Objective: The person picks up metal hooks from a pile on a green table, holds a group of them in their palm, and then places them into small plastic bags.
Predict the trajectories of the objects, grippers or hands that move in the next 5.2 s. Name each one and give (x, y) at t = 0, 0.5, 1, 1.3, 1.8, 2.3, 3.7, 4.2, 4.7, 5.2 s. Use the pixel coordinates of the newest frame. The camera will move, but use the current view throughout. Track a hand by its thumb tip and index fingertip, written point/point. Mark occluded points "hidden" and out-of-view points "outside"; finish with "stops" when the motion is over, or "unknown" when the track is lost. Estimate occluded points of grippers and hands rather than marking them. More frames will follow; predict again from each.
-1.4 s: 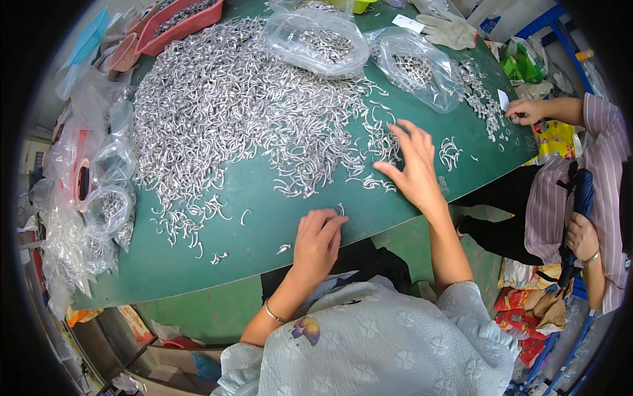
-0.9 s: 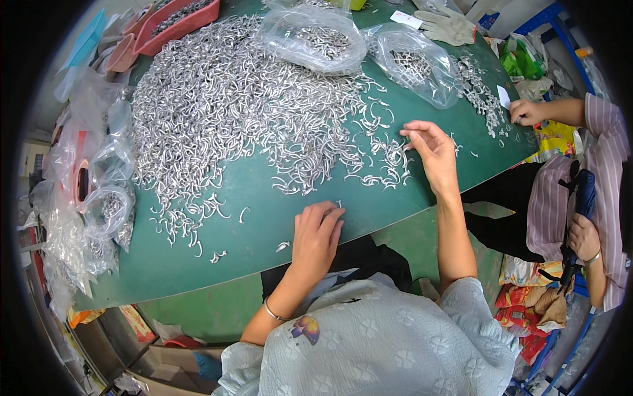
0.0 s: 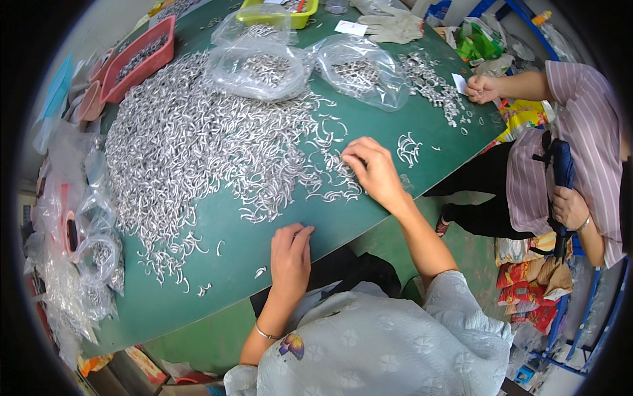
small bunch of curved metal hooks: (310, 228) (311, 230) (308, 234) (308, 235) (306, 236) (307, 237) (319, 237) (320, 244) stops
right hand: (346, 155)/(345, 153) (335, 191)/(335, 185) (332, 210)/(332, 199) (328, 213)/(328, 206) (324, 230)/(321, 220) (335, 207)/(337, 201) (322, 206)/(322, 200) (316, 195)/(317, 189) (343, 182)/(343, 184) (365, 181)/(368, 180)

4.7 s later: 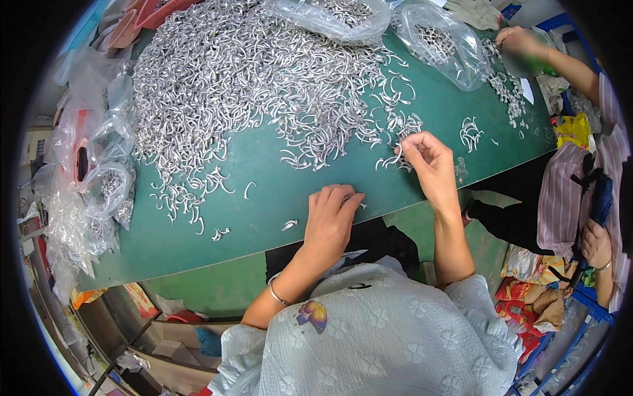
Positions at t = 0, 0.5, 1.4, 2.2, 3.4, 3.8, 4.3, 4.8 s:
left hand: (353, 208)/(361, 195) (351, 207)/(358, 196) (349, 206)/(357, 195) (348, 208)/(355, 197) (357, 207)/(364, 196) (356, 208)/(361, 197) (352, 206)/(357, 179) (352, 206)/(359, 192)
right hand: (399, 147)/(399, 149) (422, 152)/(425, 152) (409, 159)/(414, 146) (452, 142)/(457, 139) (426, 136)/(432, 133) (422, 137)/(427, 136) (361, 194)/(363, 182) (390, 158)/(395, 144)

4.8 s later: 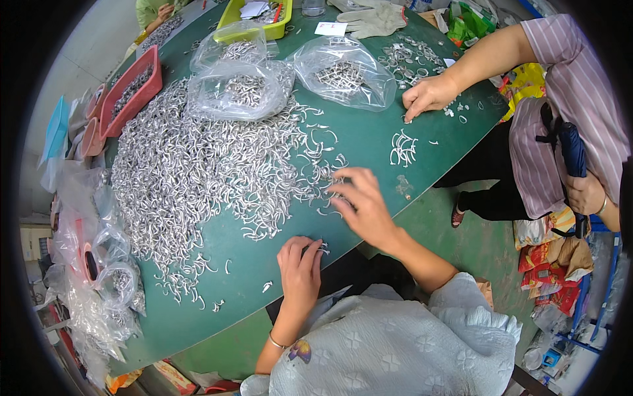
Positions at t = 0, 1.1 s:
right hand: (335, 203)/(334, 189) (394, 147)/(402, 139)

